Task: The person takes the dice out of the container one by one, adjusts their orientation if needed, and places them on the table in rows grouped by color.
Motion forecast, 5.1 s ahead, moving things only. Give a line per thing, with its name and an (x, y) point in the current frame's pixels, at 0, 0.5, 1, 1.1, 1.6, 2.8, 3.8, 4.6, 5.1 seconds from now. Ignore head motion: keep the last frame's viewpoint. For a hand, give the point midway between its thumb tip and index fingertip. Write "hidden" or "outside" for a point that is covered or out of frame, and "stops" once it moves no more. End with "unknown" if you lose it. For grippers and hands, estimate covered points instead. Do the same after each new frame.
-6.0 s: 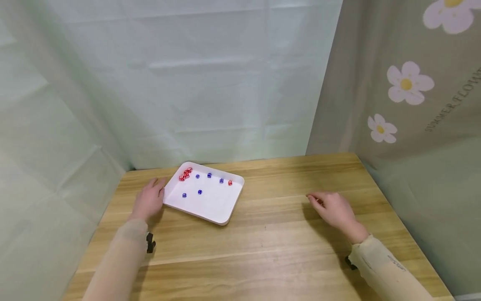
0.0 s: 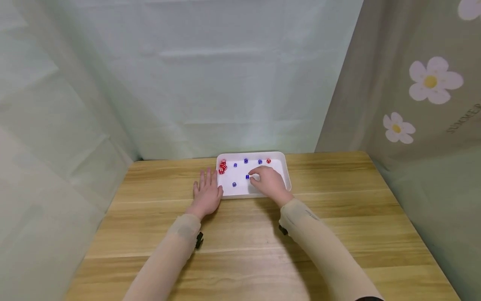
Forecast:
blue die: (247, 176) (247, 176) (247, 176) (247, 176) (247, 176) (248, 177) (246, 177) (242, 189) (237, 200)
right hand: (242, 178) (239, 176) (239, 177) (238, 177) (238, 177) (239, 178) (237, 179) (234, 191) (228, 203)

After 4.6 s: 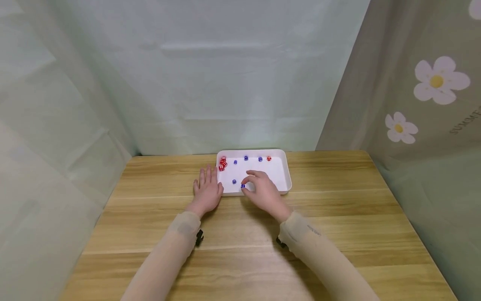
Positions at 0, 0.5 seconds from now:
blue die: (243, 186) (238, 197)
right hand: (234, 188) (229, 200)

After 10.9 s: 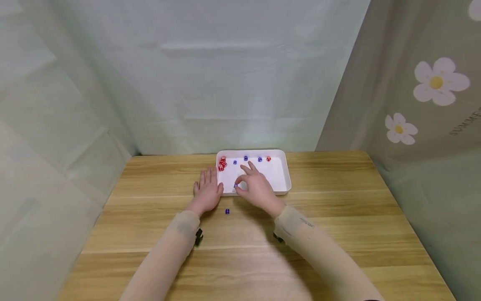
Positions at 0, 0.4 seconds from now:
blue die: (236, 186) (237, 196)
right hand: (228, 187) (230, 197)

